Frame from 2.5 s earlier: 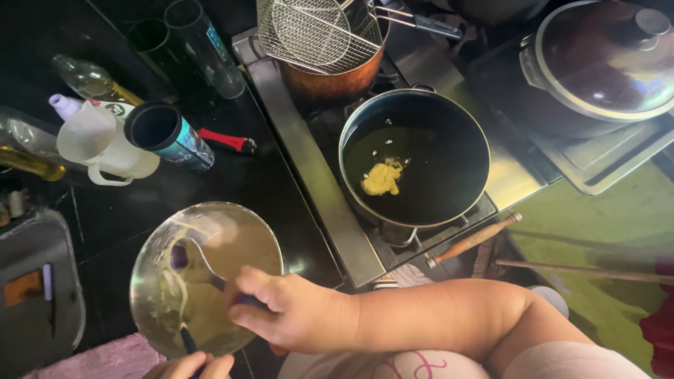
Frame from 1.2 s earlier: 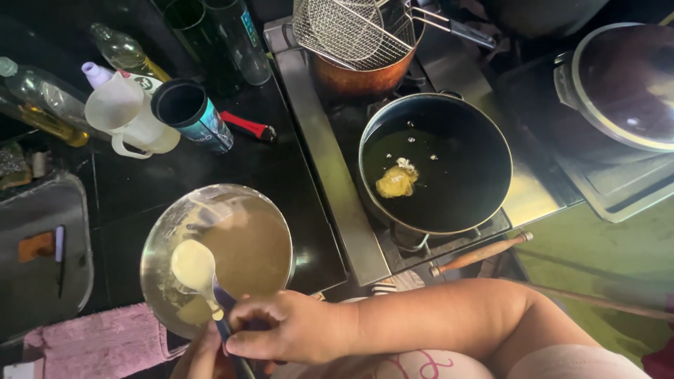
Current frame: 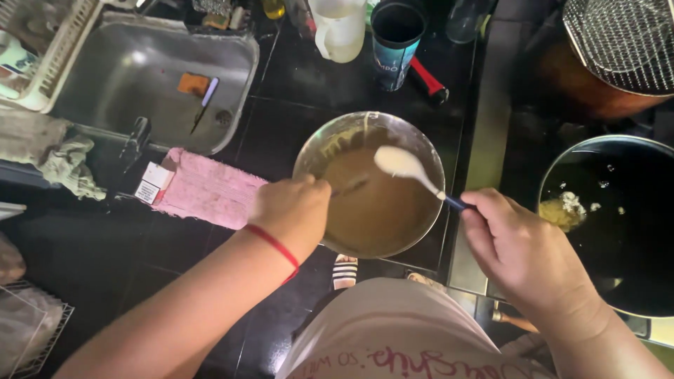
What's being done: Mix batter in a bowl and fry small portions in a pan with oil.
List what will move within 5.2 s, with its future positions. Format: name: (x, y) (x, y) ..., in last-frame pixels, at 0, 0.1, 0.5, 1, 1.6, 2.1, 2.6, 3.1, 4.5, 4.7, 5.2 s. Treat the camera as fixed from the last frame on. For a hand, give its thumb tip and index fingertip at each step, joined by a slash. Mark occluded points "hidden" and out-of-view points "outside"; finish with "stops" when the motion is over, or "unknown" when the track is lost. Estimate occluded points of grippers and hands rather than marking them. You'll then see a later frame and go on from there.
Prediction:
purple plastic spoon: (337, 192) (346, 198) (358, 212) (365, 213) (358, 211) (361, 218) (363, 225) (319, 192) (294, 162) (288, 164) (302, 170)
metal spoon with dark blue handle: (438, 193) (436, 196) (437, 203) (447, 203) (433, 200) (413, 210) (396, 218) (415, 181) (397, 173) (405, 176) (397, 151)
left hand: (307, 204)/(316, 205) (316, 200)/(322, 207) (331, 207)/(336, 214) (363, 201)/(353, 207) (364, 198)/(344, 199) (383, 196)/(375, 199) (332, 213)/(331, 213) (291, 194)/(293, 218) (262, 173)/(274, 194) (256, 173)/(266, 193) (268, 177)/(283, 197)
right hand: (468, 219)/(464, 202) (470, 219)/(465, 199) (468, 224)/(466, 211) (478, 224)/(475, 210) (466, 212)/(459, 219) (433, 216)/(424, 227) (426, 220)/(425, 231) (465, 184)/(452, 188) (424, 191)/(415, 184) (431, 193)/(424, 188) (420, 178)/(414, 159)

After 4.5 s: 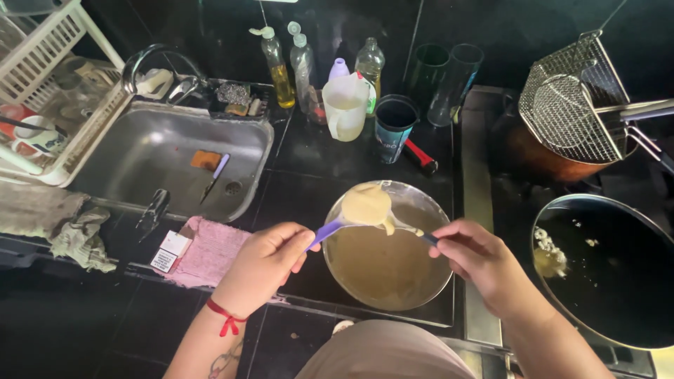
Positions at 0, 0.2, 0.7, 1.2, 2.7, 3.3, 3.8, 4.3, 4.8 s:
purple plastic spoon: (335, 224) (328, 226) (340, 231) (336, 226) (356, 239) (340, 229) (338, 222) (343, 221) (402, 245)
metal spoon with dark blue handle: (417, 232) (423, 234) (417, 213) (414, 222) (422, 238) (421, 231) (410, 230) (409, 246) (481, 263)
left hand: (308, 234)/(317, 253) (302, 235)/(309, 253) (311, 238)/(323, 256) (309, 236)/(319, 253) (329, 241)/(336, 263) (313, 235)/(319, 256) (314, 231)/(320, 248) (319, 228)/(325, 245) (379, 250)/(384, 267)
right hand: (443, 246)/(434, 240) (448, 247)/(440, 243) (440, 234)/(433, 218) (434, 242)/(431, 228) (446, 254)/(436, 248) (443, 257)/(438, 241) (428, 266)/(427, 247) (438, 270)/(426, 262) (513, 290)/(499, 279)

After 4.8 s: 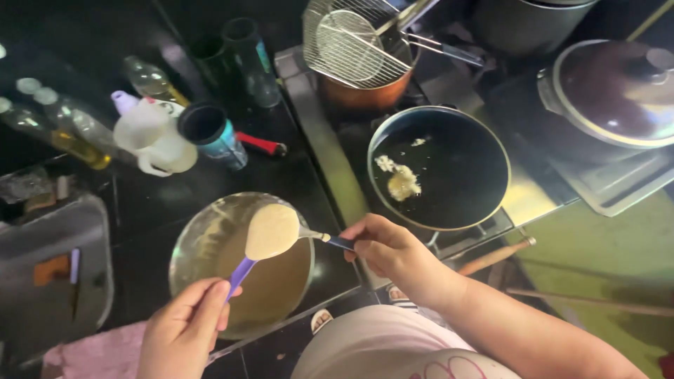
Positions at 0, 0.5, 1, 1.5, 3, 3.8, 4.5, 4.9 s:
purple plastic spoon: (247, 263) (222, 293) (204, 310) (201, 304) (266, 241) (183, 288) (180, 293) (192, 288)
metal spoon with dark blue handle: (323, 237) (299, 246) (286, 243) (295, 215) (371, 166) (288, 199) (266, 229) (266, 233)
left hand: (221, 285)/(241, 295) (203, 321)/(223, 321) (186, 341)/(204, 344) (183, 331)/(204, 337) (244, 256)/(258, 272) (158, 308)/(180, 320) (156, 310)/(173, 328) (168, 306)/(187, 320)
right hand: (359, 245)/(345, 241) (336, 246)/(320, 249) (317, 242)/(305, 242) (331, 218)/(315, 216) (412, 170)/(395, 162) (327, 194)/(307, 191) (305, 223)/(282, 218) (305, 224)/(279, 220)

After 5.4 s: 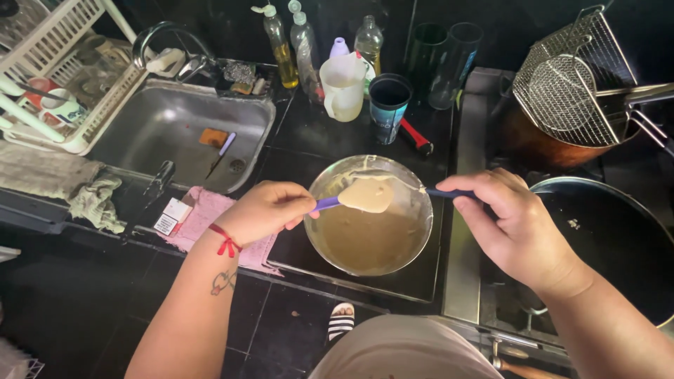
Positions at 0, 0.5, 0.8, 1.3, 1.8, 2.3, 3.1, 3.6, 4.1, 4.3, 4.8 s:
purple plastic spoon: (334, 201) (331, 198) (331, 196) (324, 191) (313, 193) (324, 196) (325, 202) (317, 200) (326, 201) (322, 202) (324, 213)
metal spoon with dark blue handle: (421, 189) (431, 170) (425, 173) (411, 207) (430, 198) (400, 192) (404, 195) (409, 209) (403, 219) (414, 216) (397, 215)
left hand: (314, 202)/(317, 222) (311, 197)/(314, 218) (312, 195)/(313, 216) (304, 194)/(306, 206) (293, 196)/(297, 214) (306, 204)/(313, 218) (307, 214)/(318, 226) (295, 213)/(307, 225) (304, 211)/(315, 227) (302, 213)/(311, 226) (303, 219)/(313, 235)
right hand: (460, 203)/(443, 189) (469, 188)/(449, 177) (458, 185)/(443, 178) (444, 210)/(425, 209) (464, 207)/(446, 199) (428, 212)/(418, 194) (429, 219)/(420, 202) (438, 226)/(423, 216) (435, 236)/(417, 227) (445, 231)/(426, 223) (424, 229)/(413, 227)

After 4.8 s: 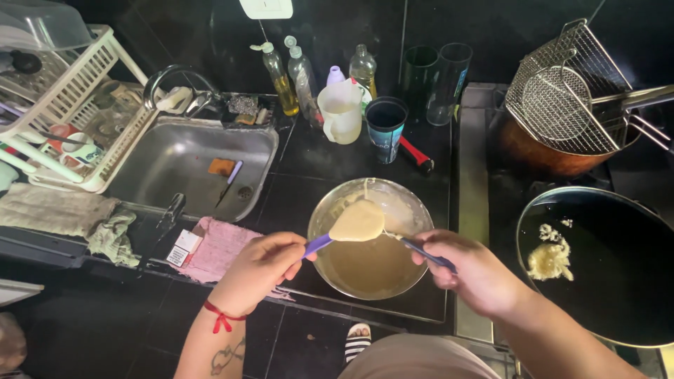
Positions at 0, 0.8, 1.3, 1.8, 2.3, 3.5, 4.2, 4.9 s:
purple plastic spoon: (324, 240) (365, 222) (559, 237) (608, 261) (596, 254) (632, 246) (542, 210) (324, 240)
metal spoon with dark blue handle: (398, 237) (469, 222) outside outside outside outside (656, 242) (410, 222)
left hand: (304, 247)/(315, 263) (342, 224)/(348, 241) (537, 219)/(529, 235) (598, 244)/(577, 249) (580, 234)/(564, 246) (611, 231)/(594, 240) (507, 202)/(506, 211) (302, 246)/(300, 251)
right hand: (426, 250)/(415, 247) (503, 243)/(488, 232) outside outside outside outside outside (445, 226)/(427, 217)

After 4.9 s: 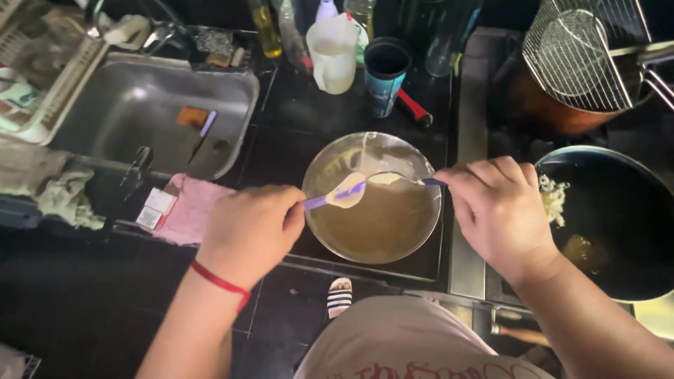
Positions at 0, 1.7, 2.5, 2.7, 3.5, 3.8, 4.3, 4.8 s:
purple plastic spoon: (321, 200) (310, 207) (352, 222) (358, 226) (365, 232) (365, 234) (364, 238) (330, 206)
metal spoon with dark blue handle: (418, 181) (427, 219) (422, 219) (422, 219) (406, 204) (397, 223) (400, 231) (403, 185)
left hand: (297, 206)/(295, 213) (286, 227)/(288, 209) (319, 232)/(326, 243) (333, 225)/(332, 244) (362, 220)/(346, 233) (364, 223)/(347, 237) (354, 227)/(342, 246) (293, 218)/(305, 221)
right hand: (456, 185)/(437, 176) (452, 252)/(442, 224) (445, 245)/(445, 225) (447, 244)/(445, 225) (445, 222)/(423, 216) (428, 232)/(416, 230) (420, 225)/(426, 236) (436, 186)/(430, 185)

